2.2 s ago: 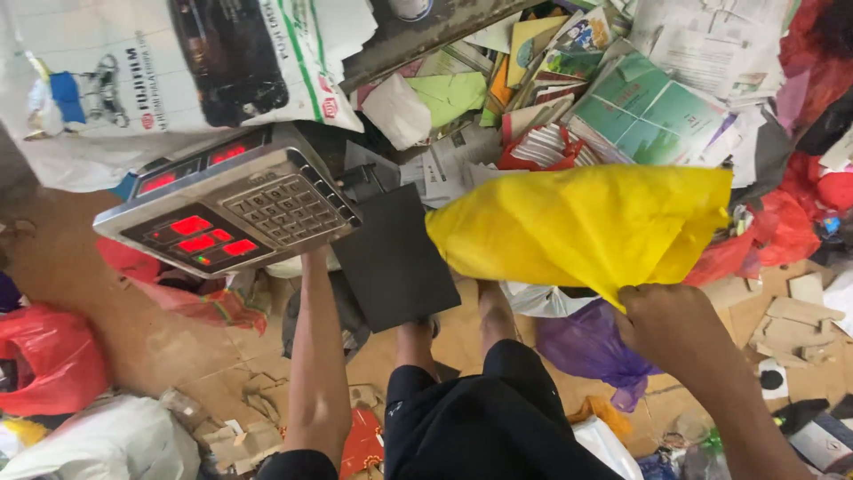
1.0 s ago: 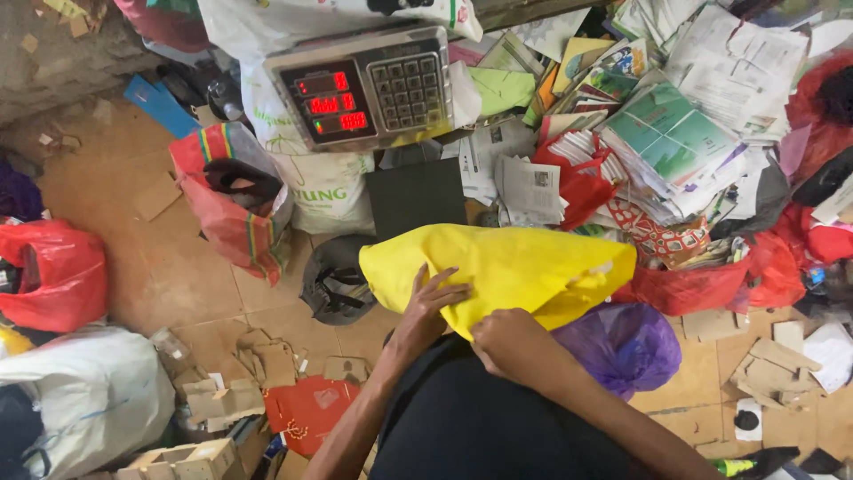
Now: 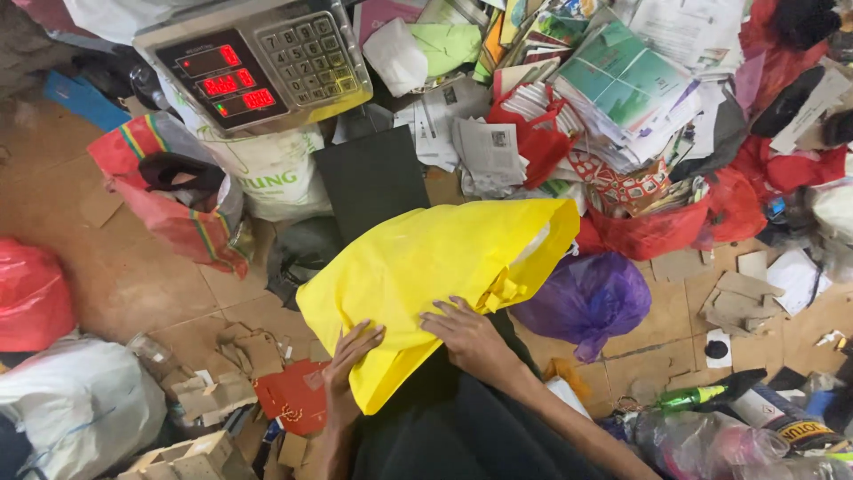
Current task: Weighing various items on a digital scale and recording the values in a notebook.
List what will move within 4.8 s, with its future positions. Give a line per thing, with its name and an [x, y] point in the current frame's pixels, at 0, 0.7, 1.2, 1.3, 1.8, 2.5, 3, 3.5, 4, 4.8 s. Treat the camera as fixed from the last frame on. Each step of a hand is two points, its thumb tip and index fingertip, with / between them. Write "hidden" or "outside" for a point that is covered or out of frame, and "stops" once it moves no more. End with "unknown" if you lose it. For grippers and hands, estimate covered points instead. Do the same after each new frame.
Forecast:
yellow lemonade-print tote bag: [429, 280] [436, 274] [431, 244] [420, 230] [367, 168] [361, 149] stops
left hand: [386, 367]/[379, 339] [390, 356]/[382, 327] [327, 295]/[328, 279] [311, 272]/[311, 261] [271, 200]/[268, 195] [342, 268]/[332, 256] [358, 248]/[348, 231] [389, 202]/[378, 184] [394, 209]/[383, 195] [375, 251]/[378, 230]
right hand: [450, 344]/[425, 326] [453, 338]/[426, 317] [392, 291]/[367, 270] [373, 274]/[349, 255] [425, 276]/[421, 262] [441, 283]/[440, 276] [458, 285]/[453, 279] [452, 198]/[451, 195] [441, 184]/[441, 182] [466, 209]/[453, 187]

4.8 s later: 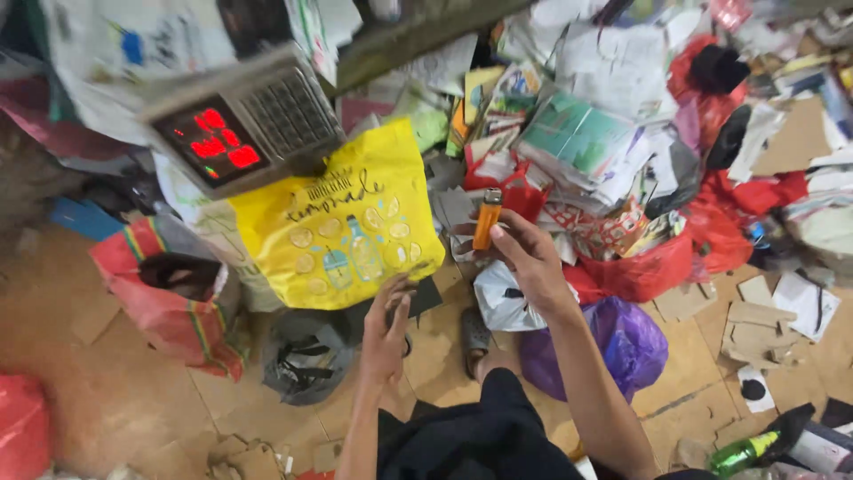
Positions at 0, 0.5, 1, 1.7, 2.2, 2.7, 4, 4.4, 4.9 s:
orange lighter: [486, 221] [477, 275] [335, 324] hidden hidden hidden hidden hidden hidden
left hand: [406, 296]/[405, 276] [359, 336]/[367, 297] [327, 333]/[332, 314] outside [96, 372]/[114, 324] [375, 291]/[398, 283] [577, 86]/[573, 71] [549, 23]/[555, 19] outside
right hand: [499, 225]/[480, 210] [495, 299]/[454, 233] [332, 356]/[322, 309] [455, 325]/[452, 309] [482, 315]/[485, 292] [472, 310]/[454, 292] [597, 3]/[588, 6] outside outside

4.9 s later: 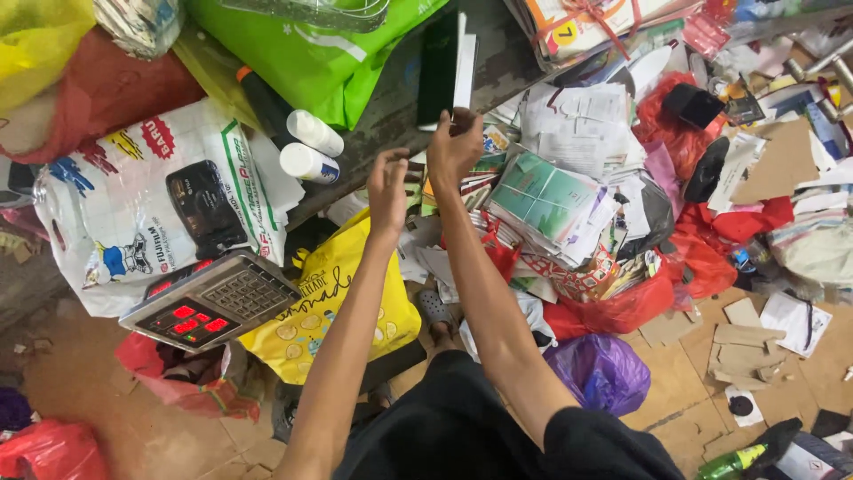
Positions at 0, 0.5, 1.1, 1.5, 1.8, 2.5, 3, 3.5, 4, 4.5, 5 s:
dark-covered lined notebook: [444, 69] [436, 92] [434, 135] [423, 252] [404, 330] outside outside outside outside outside outside
blue pencil: hidden [429, 92] [428, 120] [411, 242] [395, 343] outside outside outside outside outside outside
left hand: [405, 159]/[406, 152] [419, 114]/[408, 109] [415, 168]/[424, 161] [395, 302]/[405, 262] [336, 330]/[382, 308] outside outside outside outside outside outside
right hand: [447, 109]/[458, 112] [432, 140]/[443, 119] [437, 148]/[450, 142] [425, 280]/[425, 261] [388, 389]/[388, 365] outside outside outside outside outside outside

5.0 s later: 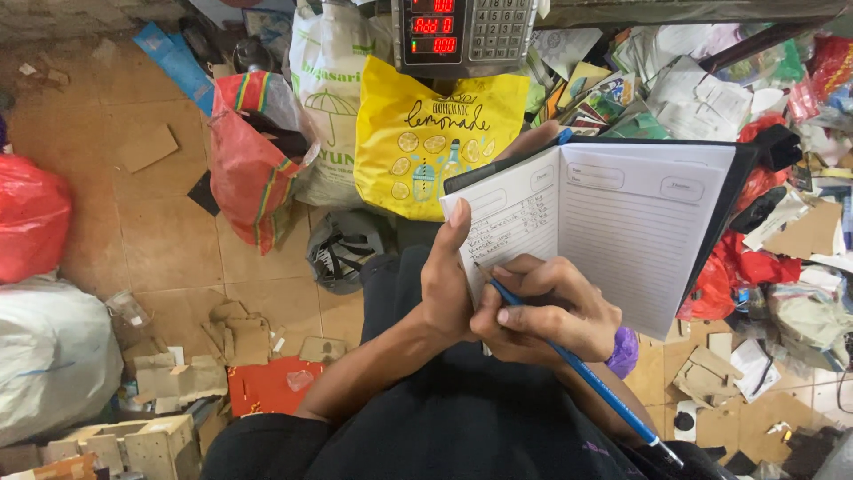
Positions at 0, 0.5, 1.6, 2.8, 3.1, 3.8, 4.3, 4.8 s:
blue pencil: [576, 365] [582, 364] [589, 364] [571, 358] [571, 360] [567, 352] [580, 349] [574, 343]
left hand: [451, 206]/[524, 201] [462, 209]/[527, 203] [416, 187]/[538, 138] [450, 203]/[507, 190] [432, 183]/[527, 141] [430, 194]/[504, 187] [407, 183]/[522, 139] [411, 185]/[525, 141]
right hand: [483, 287]/[507, 311] [484, 295]/[511, 312] [491, 284]/[520, 312] [477, 280]/[505, 305] [472, 281]/[503, 306] [474, 276]/[500, 295] [487, 277]/[516, 299] [483, 269]/[512, 296]

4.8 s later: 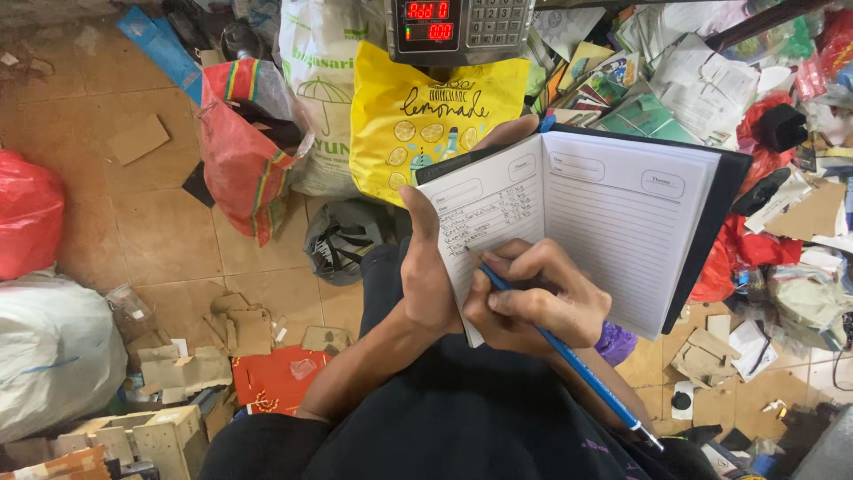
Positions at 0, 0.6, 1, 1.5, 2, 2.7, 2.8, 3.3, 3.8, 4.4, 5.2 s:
blue pencil: [564, 349] [569, 350] [565, 348] [573, 349] [567, 349] [567, 349] [570, 352] [569, 350] [568, 350] [570, 348] [591, 353]
left hand: [388, 188]/[514, 136] [387, 184]/[521, 134] [393, 185]/[519, 135] [394, 184]/[522, 137] [390, 182]/[518, 135] [394, 180]/[518, 134] [394, 180]/[519, 137] [396, 185]/[521, 136] [392, 183]/[523, 136] [393, 181]/[521, 134] [442, 197]/[531, 153]
right hand: [471, 271]/[501, 300] [482, 266]/[510, 303] [477, 267]/[504, 298] [489, 266]/[517, 299] [482, 265]/[510, 300] [485, 263]/[511, 298] [488, 263]/[514, 298] [487, 264]/[512, 297] [488, 261]/[514, 298] [492, 257]/[517, 292] [521, 256]/[543, 285]

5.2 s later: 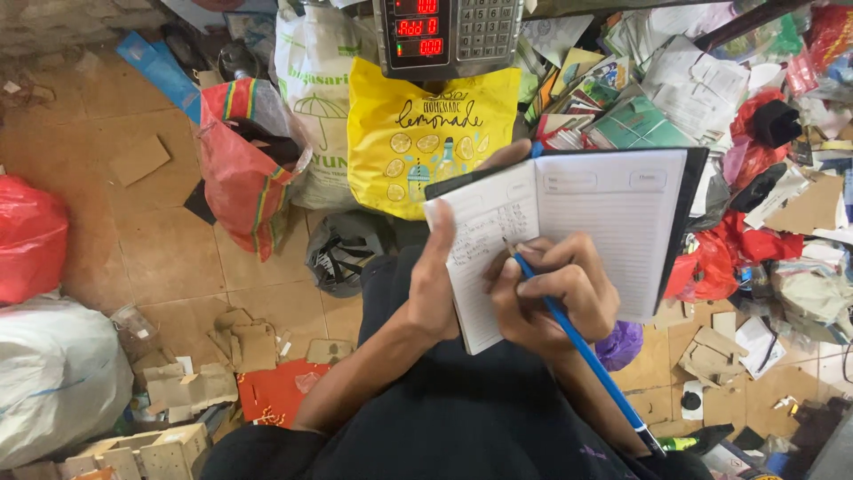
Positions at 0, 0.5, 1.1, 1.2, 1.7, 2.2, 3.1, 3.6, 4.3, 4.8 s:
dark-covered lined notebook: [549, 233] [540, 225] [542, 224] [542, 224] [538, 225] [538, 223] [531, 232] [523, 229] stops
blue pencil: [582, 348] [585, 350] [578, 343] [579, 344] [575, 342] [579, 342] [575, 340] [569, 337] stops
left hand: [429, 199]/[516, 154] [432, 189]/[502, 142] [427, 192]/[505, 141] [428, 190]/[505, 139] [417, 192]/[500, 142] [417, 191]/[502, 144] [426, 190]/[501, 153] [418, 190]/[495, 154] [413, 187]/[489, 149] [407, 191]/[490, 148]
right hand: [511, 255]/[534, 282] [512, 262]/[534, 292] [501, 260]/[524, 292] [499, 259]/[524, 292] [498, 257]/[522, 294] [502, 255]/[528, 292] [502, 261]/[527, 289] [497, 259]/[521, 288] [495, 254]/[520, 283] [492, 253]/[518, 284]

